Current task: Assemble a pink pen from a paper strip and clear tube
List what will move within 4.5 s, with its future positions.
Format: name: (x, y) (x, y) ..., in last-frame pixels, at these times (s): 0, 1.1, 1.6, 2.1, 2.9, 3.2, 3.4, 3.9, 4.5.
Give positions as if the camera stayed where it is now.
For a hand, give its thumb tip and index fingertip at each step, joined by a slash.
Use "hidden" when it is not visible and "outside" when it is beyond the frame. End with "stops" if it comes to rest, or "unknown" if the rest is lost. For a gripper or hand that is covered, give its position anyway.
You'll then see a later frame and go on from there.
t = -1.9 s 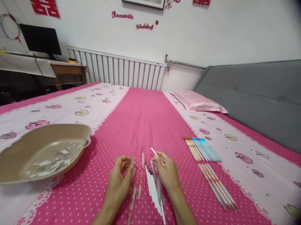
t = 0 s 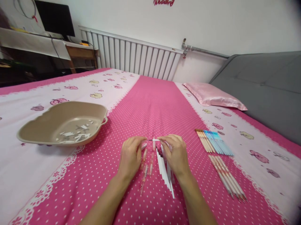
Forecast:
white pen refill: (156, 140) (157, 141) (156, 141) (154, 141) (150, 141) (140, 140) (140, 147) (146, 144) (148, 144)
translucent pink pen barrel: (142, 146) (142, 146) (142, 146) (142, 146) (142, 146) (142, 146) (142, 146) (152, 141) (165, 136)
left hand: (141, 144)/(147, 140) (144, 147)/(150, 144) (144, 146)/(150, 143) (144, 146)/(148, 140) (143, 146)/(149, 140) (134, 146)/(138, 142) (140, 151)/(136, 152) (147, 148)/(145, 153) (144, 148)/(146, 154)
right hand: (163, 141)/(158, 139) (165, 140)/(160, 137) (167, 141)/(159, 139) (167, 141)/(158, 139) (160, 149)/(149, 132) (159, 145)/(153, 131) (159, 145)/(153, 133) (153, 144)/(152, 139) (163, 136)/(164, 138)

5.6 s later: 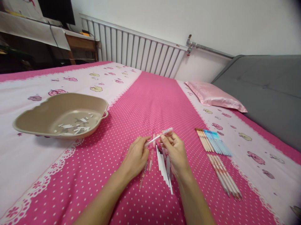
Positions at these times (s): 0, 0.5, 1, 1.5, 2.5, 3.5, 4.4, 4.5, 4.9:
left hand: (148, 146)/(152, 140) (153, 146)/(154, 148) (158, 147)/(158, 151) (156, 145)/(155, 155) (159, 147)/(159, 152) (161, 150)/(159, 153) (163, 154)/(159, 155) (163, 153)/(159, 156) (158, 148)/(161, 151)
right hand: (161, 135)/(162, 134) (160, 136)/(162, 134) (160, 136)/(162, 132) (160, 137)/(161, 130) (161, 136)/(160, 127) (162, 135)/(161, 129) (158, 141)/(160, 131) (158, 140)/(160, 130) (162, 136)/(160, 129)

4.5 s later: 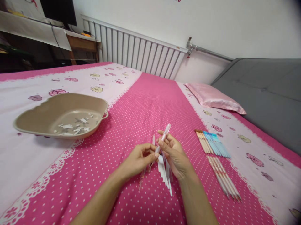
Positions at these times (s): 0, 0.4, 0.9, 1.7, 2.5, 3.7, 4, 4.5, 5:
translucent pink pen barrel: (163, 139) (159, 136) (161, 139) (159, 136) (158, 137) (156, 137) (160, 138) (151, 134) (158, 130)
left hand: (163, 154)/(159, 157) (158, 149)/(161, 152) (161, 153)/(160, 156) (159, 150)/(160, 155) (157, 149)/(163, 152) (161, 152)/(159, 156) (163, 154)/(164, 159) (159, 147)/(162, 147) (145, 146)/(144, 134)
right hand: (158, 141)/(160, 131) (162, 137)/(160, 130) (159, 141)/(161, 132) (159, 140)/(159, 132) (160, 139)/(157, 131) (158, 141)/(158, 132) (157, 144)/(156, 132) (154, 142)/(153, 133) (161, 150)/(156, 148)

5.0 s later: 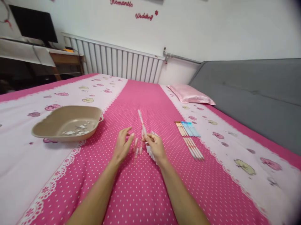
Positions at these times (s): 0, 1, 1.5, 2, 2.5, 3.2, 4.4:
translucent pink pen barrel: (142, 123) (209, 148) (201, 147) stops
left hand: (133, 134)/(133, 128) (112, 179)/(106, 162) (113, 178)/(107, 162) (113, 178)/(107, 163) (113, 179)/(107, 164) (107, 200)/(103, 177) outside
right hand: (145, 135)/(142, 136) (214, 160)/(215, 160) (208, 155)/(209, 156) (208, 155)/(208, 155) (207, 156)/(208, 158) (218, 187)/(228, 183) (226, 209)/(233, 198)

